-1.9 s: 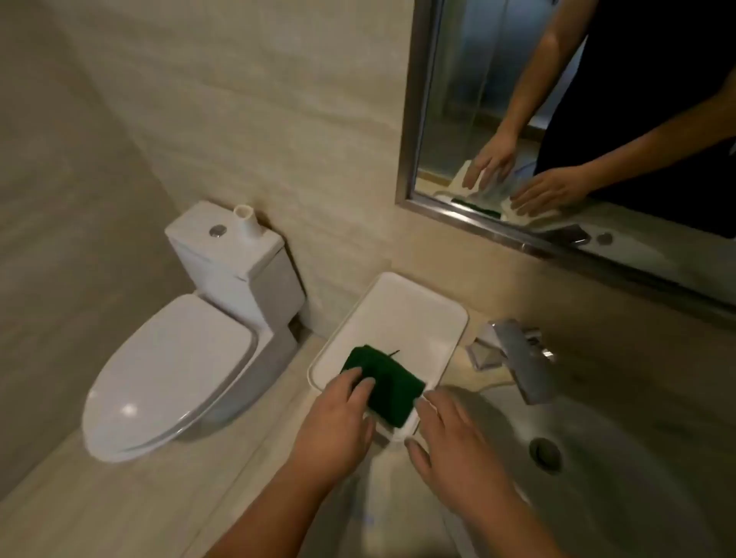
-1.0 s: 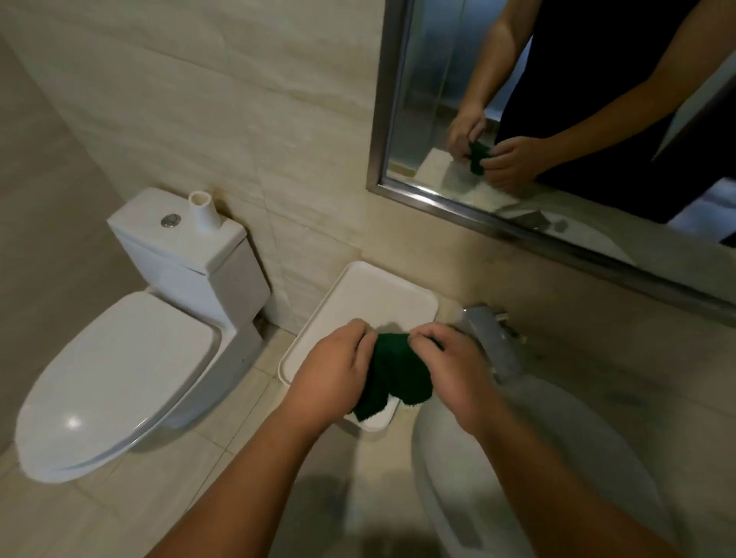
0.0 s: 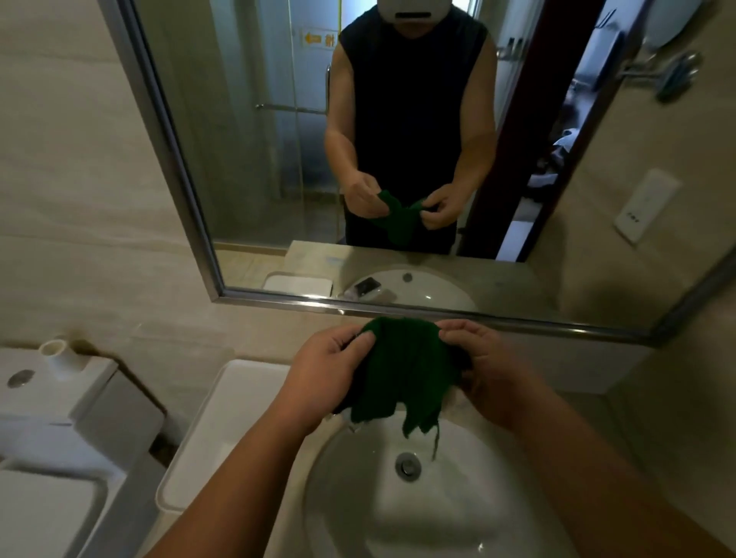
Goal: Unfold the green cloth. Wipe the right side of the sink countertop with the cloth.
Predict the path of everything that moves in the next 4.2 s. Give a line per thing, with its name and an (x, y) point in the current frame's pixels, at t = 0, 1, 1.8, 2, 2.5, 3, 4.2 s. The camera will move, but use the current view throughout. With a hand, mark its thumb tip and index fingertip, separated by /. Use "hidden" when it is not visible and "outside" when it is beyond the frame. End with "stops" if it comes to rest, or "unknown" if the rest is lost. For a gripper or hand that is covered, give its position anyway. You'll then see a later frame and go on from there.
green cloth: (400, 370) (481, 438) outside outside outside outside outside
left hand: (371, 330)/(387, 346) (471, 402)/(463, 394) outside outside outside outside outside
right hand: (439, 338)/(430, 336) (551, 392)/(540, 400) outside/(632, 531) outside outside outside outside

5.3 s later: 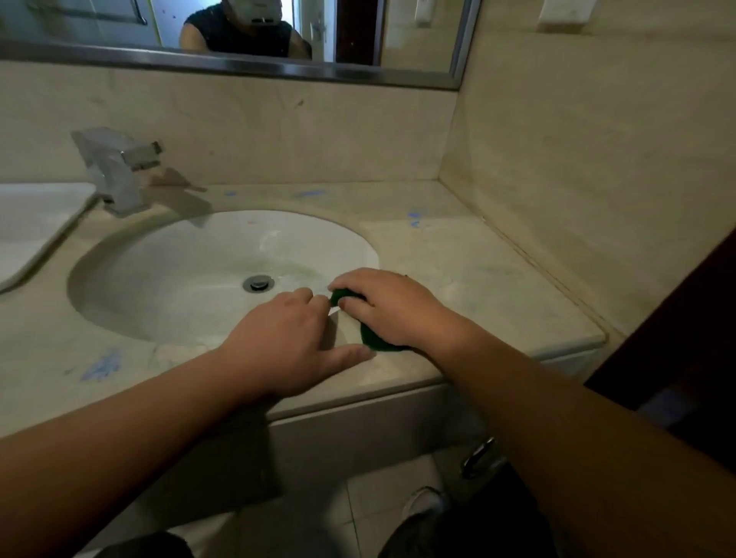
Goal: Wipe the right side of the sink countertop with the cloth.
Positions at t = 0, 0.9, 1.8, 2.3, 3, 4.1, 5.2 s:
green cloth: (368, 324) (459, 241) (387, 239) (441, 229) (422, 199) (335, 179) (252, 182)
left hand: (373, 346)/(322, 324) (416, 299)/(404, 263) (381, 302)/(379, 266) (315, 245)/(323, 203) (289, 231)/(299, 197) (249, 230)/(263, 190) (177, 227)/(195, 199)
right hand: (345, 297)/(334, 284) (455, 219)/(456, 220) (380, 222)/(379, 208) (436, 209)/(436, 202) (413, 177)/(404, 170) (332, 191)/(326, 184) (266, 194)/(255, 185)

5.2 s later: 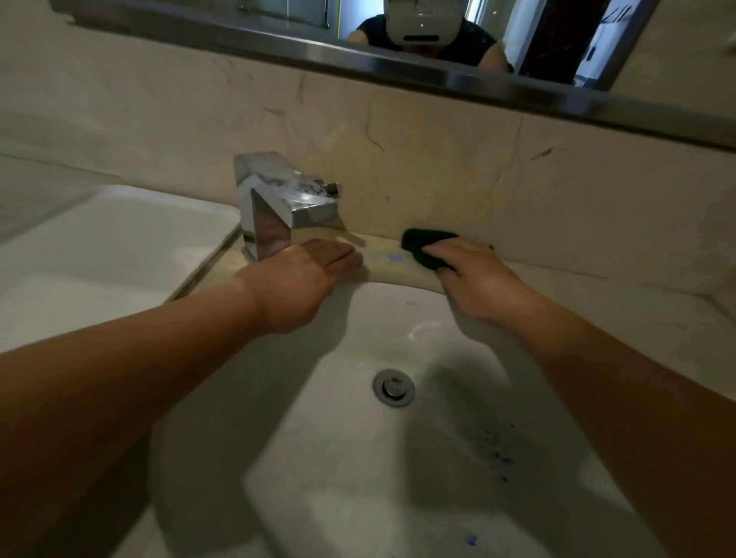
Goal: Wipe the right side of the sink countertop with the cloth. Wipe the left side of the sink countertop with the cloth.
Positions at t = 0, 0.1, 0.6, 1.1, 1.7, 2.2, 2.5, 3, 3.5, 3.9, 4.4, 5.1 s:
green cloth: (428, 246) (403, 261) (513, 260) (382, 247) (467, 274) (348, 275) (535, 270) (506, 287) (594, 332) (484, 453) (622, 411) (397, 414)
left hand: (319, 290)/(353, 260) (328, 284)/(355, 258) (326, 301)/(353, 261) (332, 302)/(347, 251) (283, 308)/(311, 276) (284, 286)/(301, 273) (332, 307)/(347, 264) (373, 314)/(399, 250) (368, 321)/(395, 254) (473, 373)/(482, 311) (559, 372)/(551, 347) (344, 251)/(368, 260)
right hand: (445, 269)/(429, 249) (434, 285)/(409, 270) (500, 282)/(500, 267) (384, 261)/(375, 238) (461, 277)/(455, 254) (351, 268)/(330, 258) (528, 221)/(501, 204) (505, 285)/(509, 269) (596, 329)/(587, 302) (572, 345)/(530, 346) outside (432, 426)/(477, 334)

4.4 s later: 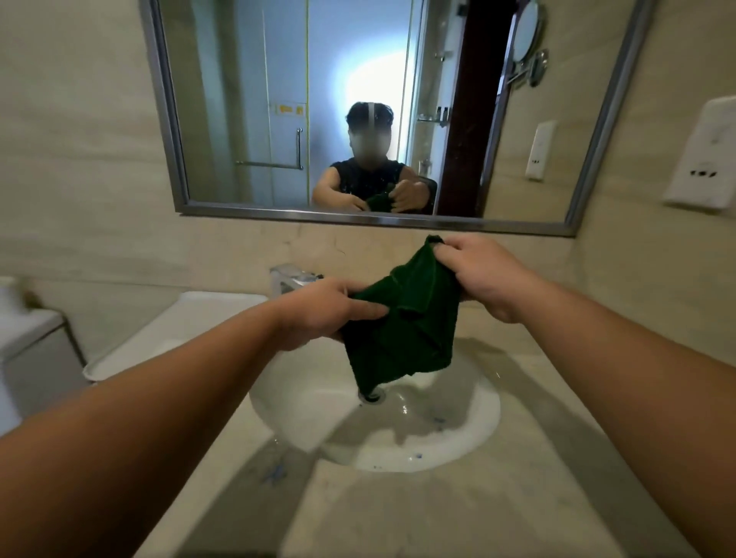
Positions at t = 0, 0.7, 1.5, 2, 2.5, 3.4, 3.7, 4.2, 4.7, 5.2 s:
green cloth: (405, 322) (344, 326) (205, 512) (291, 467) (372, 506) (372, 460) (381, 535) (168, 486) (45, 501) (200, 451)
left hand: (381, 311)/(389, 311) (327, 288)/(334, 292) outside/(242, 493) (308, 499)/(337, 466) (369, 537)/(408, 508) (379, 451)/(392, 427) (382, 541)/(407, 505) (161, 462)/(182, 432) (23, 511)/(46, 455) (194, 460)/(203, 412)
right hand: (431, 245)/(422, 263) (347, 316)/(362, 305) (314, 541)/(335, 439) outside/(364, 457) outside/(399, 450) (415, 556)/(401, 471) (412, 557)/(401, 472) (323, 551)/(317, 440) outside/(258, 431) outside/(275, 435)

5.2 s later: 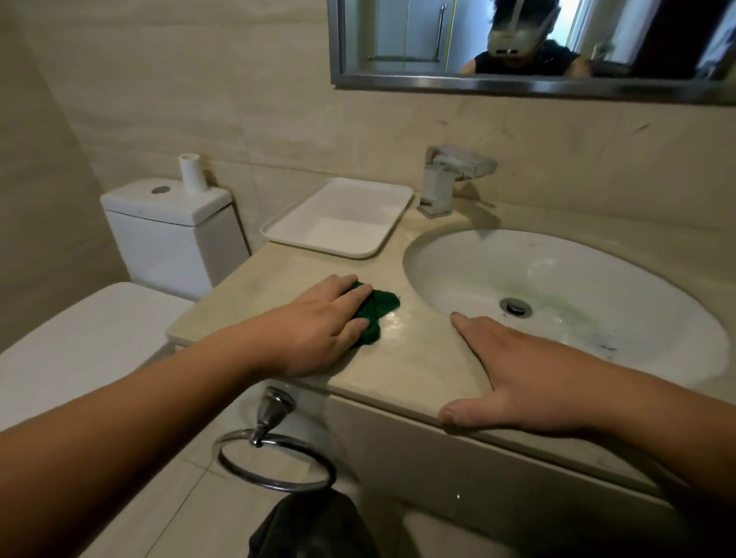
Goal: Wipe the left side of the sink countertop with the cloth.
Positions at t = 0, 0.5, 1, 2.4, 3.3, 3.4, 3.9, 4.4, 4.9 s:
green cloth: (368, 311) (402, 281) (217, 298) (404, 297) (389, 300) (318, 291) (503, 384) (526, 280) (515, 270)
left hand: (366, 316)/(369, 278) (389, 253)/(400, 240) (229, 296)/(221, 288) (409, 287)/(419, 272) (377, 280)/(385, 260) (317, 268)/(325, 249) (493, 401)/(505, 346) (530, 271)/(538, 257) (513, 228)/(527, 222)
right hand: (440, 416)/(443, 312) (463, 412)/(463, 322) (413, 401)/(430, 306) (457, 414)/(459, 324) (456, 412)/(468, 334) (456, 411)/(469, 332) (553, 321)/(532, 307) (606, 301)/(586, 284) (533, 227)/(530, 226)

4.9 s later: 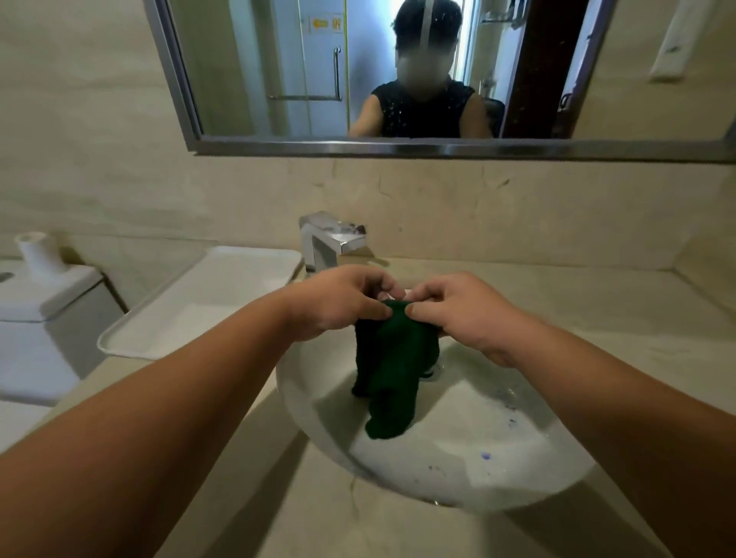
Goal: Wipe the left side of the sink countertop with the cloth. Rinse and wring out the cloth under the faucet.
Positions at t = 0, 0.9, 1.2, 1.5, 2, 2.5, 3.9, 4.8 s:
green cloth: (393, 362) (334, 367) (339, 355) (343, 349) (349, 347) (380, 336) (349, 329) (384, 333)
left hand: (387, 313)/(401, 304) (346, 296)/(339, 295) (357, 283)/(345, 285) (360, 275)/(352, 281) (365, 265)/(367, 256) (371, 281)/(366, 267) (335, 276)/(344, 273) (342, 265)/(342, 272)
right hand: (405, 312)/(401, 312) (369, 246)/(367, 223) (362, 230)/(357, 230) (372, 225)/(379, 226) (380, 292)/(383, 274) (392, 270)/(397, 275) (350, 307)/(345, 305) (428, 298)/(433, 308)

